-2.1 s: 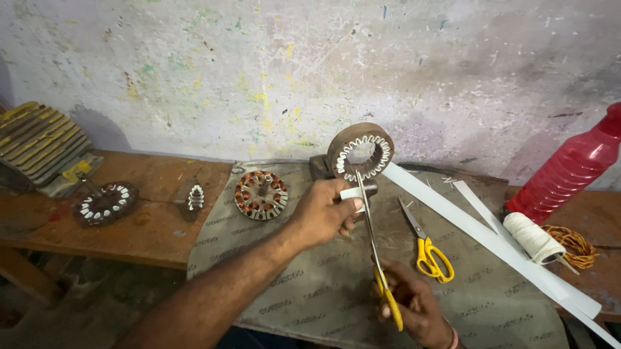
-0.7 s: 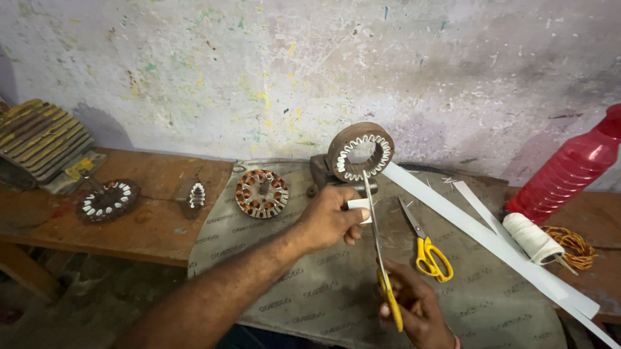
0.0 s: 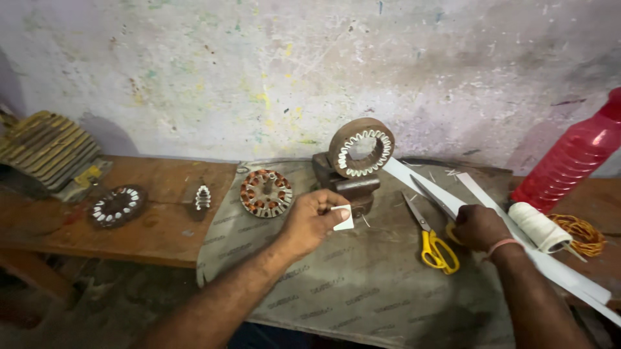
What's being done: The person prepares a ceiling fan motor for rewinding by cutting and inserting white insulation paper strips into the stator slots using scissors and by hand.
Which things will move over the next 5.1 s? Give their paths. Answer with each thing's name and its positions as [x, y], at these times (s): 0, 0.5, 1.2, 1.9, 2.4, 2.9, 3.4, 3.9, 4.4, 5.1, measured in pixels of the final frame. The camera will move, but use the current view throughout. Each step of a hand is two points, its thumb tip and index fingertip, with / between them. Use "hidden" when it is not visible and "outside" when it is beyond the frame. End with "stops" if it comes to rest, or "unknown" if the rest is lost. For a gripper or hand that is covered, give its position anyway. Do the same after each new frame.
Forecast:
large yellow-handled scissors: [447, 211] [456, 223] stops
small white insulation paper piece: [343, 217] [357, 227] [346, 238] [351, 199] [350, 179] [351, 183] [348, 182] [344, 174] [341, 174] [349, 177]
left hand: [347, 215]/[347, 207] [351, 226]/[352, 222] [342, 231]/[341, 229] [322, 223]/[321, 223] [320, 237]/[318, 236] [322, 240]/[320, 239] [323, 240]/[320, 239] [323, 241]/[320, 241] [321, 241]/[319, 241] [321, 239]/[318, 234]
right hand: [452, 227]/[461, 222] [366, 235]/[370, 222] [350, 250]/[347, 223] [352, 208]/[357, 201] [351, 176]/[353, 177] [354, 173]/[357, 177] [353, 173]/[354, 175] [349, 169]/[350, 171] [347, 167]/[357, 172] [406, 148]/[390, 150]

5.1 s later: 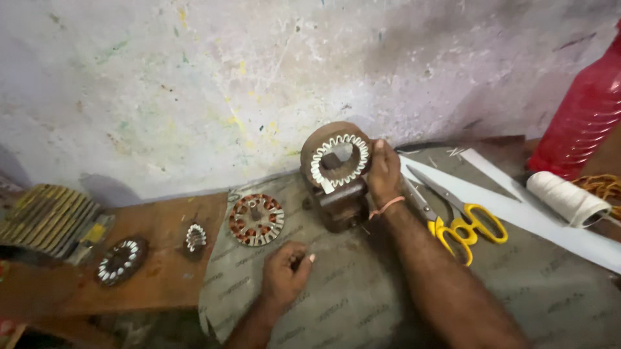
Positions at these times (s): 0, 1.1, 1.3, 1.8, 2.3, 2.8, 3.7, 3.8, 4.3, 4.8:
left hand: [312, 258]/[307, 254] [329, 191]/[306, 164] [329, 186]/[304, 159] [331, 187]/[316, 157] [328, 184]/[304, 156] [327, 184]/[305, 158] [326, 181]/[289, 150] [327, 180]/[290, 151] [326, 183]/[290, 152] [322, 183]/[297, 147]
right hand: [379, 143]/[365, 147] [369, 149]/[369, 153] [372, 157]/[375, 150] [347, 186]/[340, 158] [350, 189]/[338, 158] [353, 187]/[342, 154] [352, 182]/[342, 155] [351, 180]/[343, 156] [349, 183]/[342, 159] [344, 187]/[335, 173]

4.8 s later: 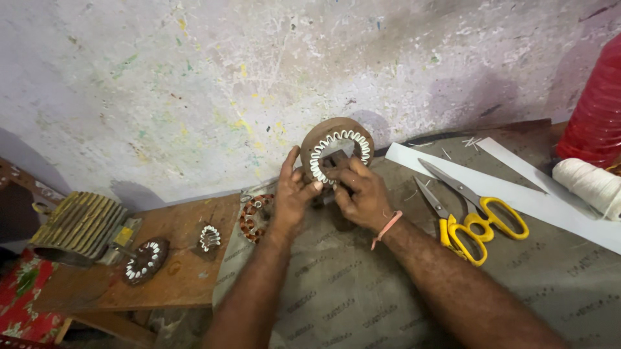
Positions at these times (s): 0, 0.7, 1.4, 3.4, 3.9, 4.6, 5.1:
left hand: [318, 183]/[295, 147] [317, 186]/[296, 147] [307, 251]/[302, 236] outside outside [283, 280]/[277, 286] [287, 279]/[283, 283]

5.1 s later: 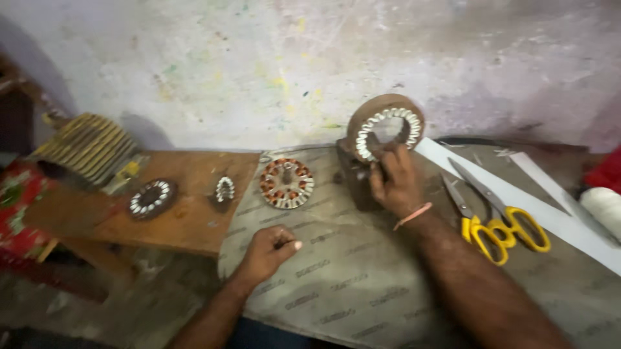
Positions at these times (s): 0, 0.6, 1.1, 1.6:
smaller yellow-handled scissors: [471, 220] [471, 220] [471, 220] [445, 217]
left hand: [298, 245]/[292, 248] [334, 140]/[327, 122] [360, 101]/[373, 109] [361, 105]/[371, 115]
right hand: [374, 164]/[375, 154] [451, 138]/[460, 131] [478, 194]/[480, 177] [468, 213]/[468, 208]

